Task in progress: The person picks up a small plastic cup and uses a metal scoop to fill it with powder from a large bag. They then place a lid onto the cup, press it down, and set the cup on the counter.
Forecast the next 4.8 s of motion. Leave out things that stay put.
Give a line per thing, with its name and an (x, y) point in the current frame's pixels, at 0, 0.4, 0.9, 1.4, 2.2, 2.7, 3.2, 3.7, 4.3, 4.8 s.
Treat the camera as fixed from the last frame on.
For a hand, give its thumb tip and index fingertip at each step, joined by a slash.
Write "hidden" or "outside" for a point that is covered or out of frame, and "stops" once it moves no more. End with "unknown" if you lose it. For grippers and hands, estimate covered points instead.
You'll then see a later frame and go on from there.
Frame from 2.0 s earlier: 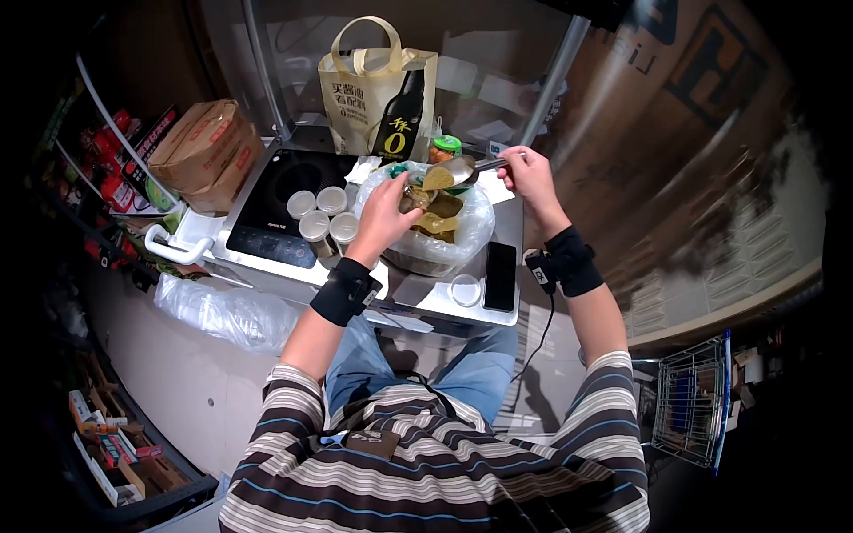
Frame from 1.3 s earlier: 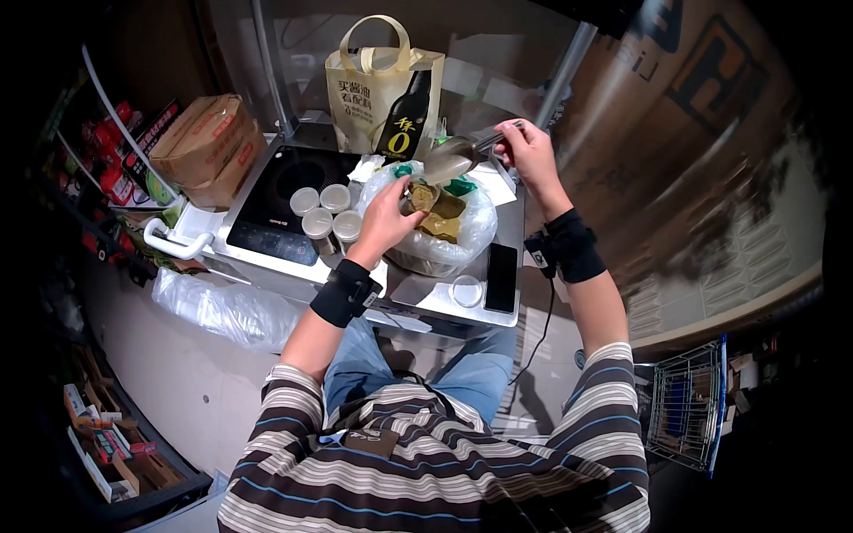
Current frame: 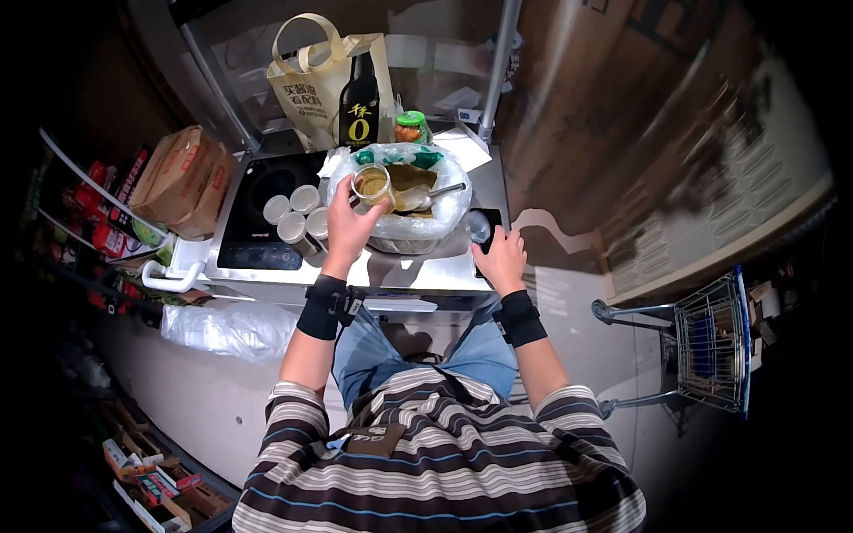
small clear plastic cup: (372, 187) (372, 187) (375, 186) (378, 191) (379, 186) (363, 186) (345, 183) (349, 180) (364, 180) (379, 181)
metal scoop: (420, 197) (420, 197) (420, 197) (420, 197) (420, 197) (420, 197) (409, 197) (394, 201) (426, 170) (423, 152)
round clear plastic lid: (478, 227) (494, 201) (488, 192) stops
left hand: (386, 198)/(356, 170) (386, 199)/(355, 171) (387, 200)/(359, 170) (394, 206)/(365, 176) (393, 200)/(364, 170) (374, 200)/(343, 168) (357, 193)/(330, 166) (362, 188)/(336, 162) (372, 191)/(350, 157) (385, 190)/(365, 155)
right hand: (474, 246)/(498, 230) (476, 238)/(502, 224) (484, 200)/(494, 187) (472, 247)/(497, 221) (473, 249)/(502, 222) (469, 159)/(482, 159) (432, 190)/(439, 185) (413, 197)/(420, 192) (458, 166)/(461, 163) (459, 141)/(463, 139)

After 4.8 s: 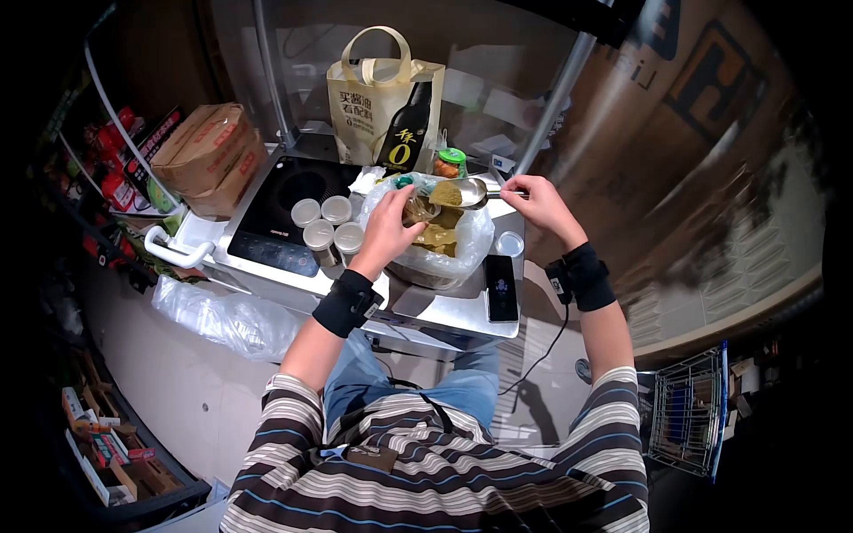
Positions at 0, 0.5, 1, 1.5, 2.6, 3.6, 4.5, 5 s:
small clear plastic cup: (418, 211) (424, 215) (428, 213) (426, 214) (399, 194) (402, 202) (420, 214) (424, 216)
metal scoop: (467, 193) (450, 192) (452, 182) (452, 184) (452, 230) (450, 235) (477, 189) (453, 193)
left hand: (422, 221)/(411, 182) (432, 224)/(417, 186) (435, 222)/(418, 187) (434, 225)/(415, 189) (409, 202)/(384, 172) (412, 213)/(389, 179) (427, 226)/(411, 192) (434, 227)/(417, 193)
right hand: (503, 191)/(505, 190) (481, 158)/(487, 162) (480, 151)/(482, 150) (489, 153)/(488, 149) (468, 203)/(476, 203) (479, 213)/(480, 215) (528, 170)/(526, 176) (490, 158)/(492, 161)

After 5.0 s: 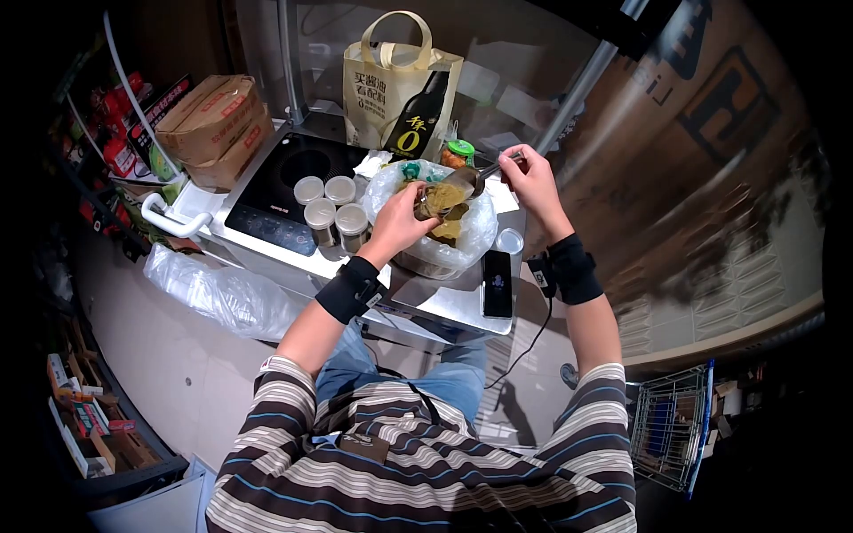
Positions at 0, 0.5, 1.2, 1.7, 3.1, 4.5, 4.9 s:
small clear plastic cup: (429, 204) (430, 204) (427, 203) (419, 194) (401, 184) (422, 195) (424, 199)
metal scoop: (461, 184) (457, 180) (464, 163) (479, 192) (425, 207) (475, 175) (456, 179)
left hand: (439, 216)/(424, 180) (439, 218)/(424, 181) (435, 216)/(419, 180) (430, 208)/(409, 175) (411, 199)/(389, 164) (428, 209)/(414, 172) (432, 213)/(418, 177)
right hand: (502, 153)/(503, 156) (491, 151)/(492, 142) (517, 138)/(513, 138) (520, 169)/(518, 171) (444, 190)/(447, 192) (533, 164)/(528, 167) (497, 151)/(498, 154)

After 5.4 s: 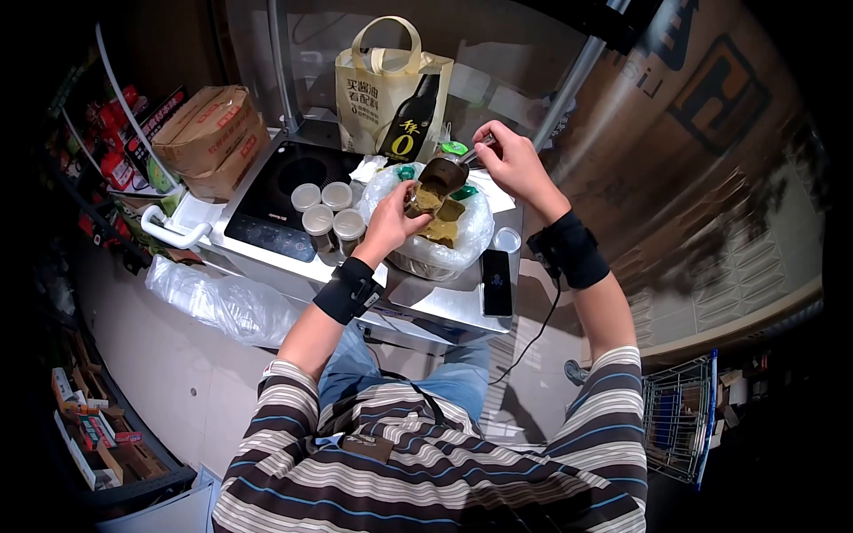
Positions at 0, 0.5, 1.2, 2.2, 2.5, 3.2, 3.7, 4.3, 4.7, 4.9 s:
metal scoop: (448, 172) (453, 164) (455, 156) (468, 176) (455, 161) (456, 162) (455, 167) (439, 168) (440, 172) (447, 155)
right hand: (481, 142)/(481, 138) (493, 139)/(489, 130) (502, 138)/(502, 131) (486, 127)/(494, 130) (484, 112)/(490, 116) (488, 129)/(493, 125) (485, 140)/(487, 129) (470, 144)/(473, 134) (471, 147)/(474, 136) (489, 134)/(492, 125)

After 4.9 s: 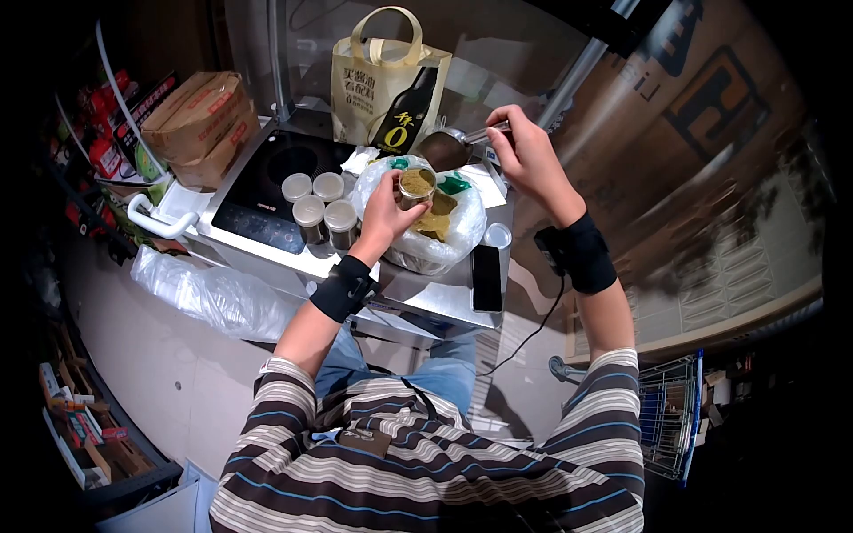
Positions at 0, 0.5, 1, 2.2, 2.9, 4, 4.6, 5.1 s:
small clear plastic cup: (414, 188) (419, 183) (414, 183) (383, 173) (399, 179) (417, 189) stops
metal scoop: (448, 148) (463, 148) (471, 170) (412, 206) (466, 185) (459, 156) (466, 162) (470, 167)
left hand: (429, 201)/(404, 171) (430, 197)/(407, 166) (425, 197)/(406, 164) (396, 185)/(373, 155) (409, 193)/(389, 158) (424, 202)/(408, 168) (425, 205)/(402, 160) (421, 203)/(399, 159)
right hand: (491, 129)/(495, 120) (508, 131)/(513, 125) (509, 147)/(514, 144) (436, 187)/(438, 191) (520, 174)/(512, 176) (507, 133)/(505, 136) (516, 140)/(513, 141) (520, 143)/(517, 146)

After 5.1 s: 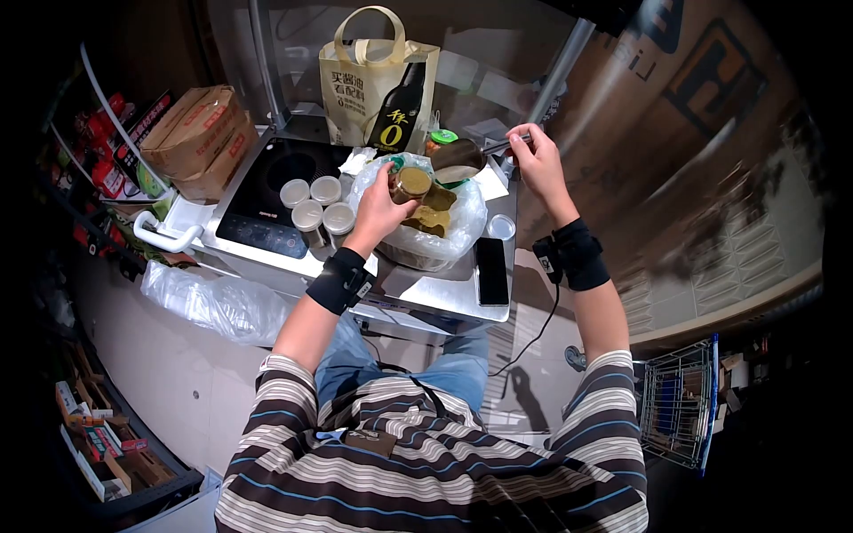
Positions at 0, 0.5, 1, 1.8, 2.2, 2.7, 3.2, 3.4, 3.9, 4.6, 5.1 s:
small clear plastic cup: (411, 185) (407, 183) (408, 183) (434, 191) (435, 190) (434, 191) (434, 190) (427, 189) (405, 184) (403, 186) (410, 192)
metal scoop: (461, 160) (451, 190) (433, 216) (433, 216) (433, 216) (433, 216) (433, 216) (433, 216) (433, 216) (442, 199) (474, 157)
left hand: (418, 200)/(393, 158) (415, 195)/(393, 163) (419, 193)/(396, 161) (398, 189)/(399, 180) (399, 188)/(400, 182) (397, 185)/(399, 180) (411, 199)/(407, 169) (431, 215)/(417, 169) (414, 199)/(395, 165) (409, 201)/(390, 167) (411, 209)/(397, 172)
right hand: (511, 131)/(509, 135) (490, 165)/(489, 169) (443, 195)/(455, 177) (423, 194)/(439, 177) (425, 194)/(442, 179) (424, 194)/(441, 178) (423, 192)/(438, 178) (416, 194)/(435, 178) (460, 203)/(472, 185) (466, 173)/(473, 170) (522, 118)/(521, 136)

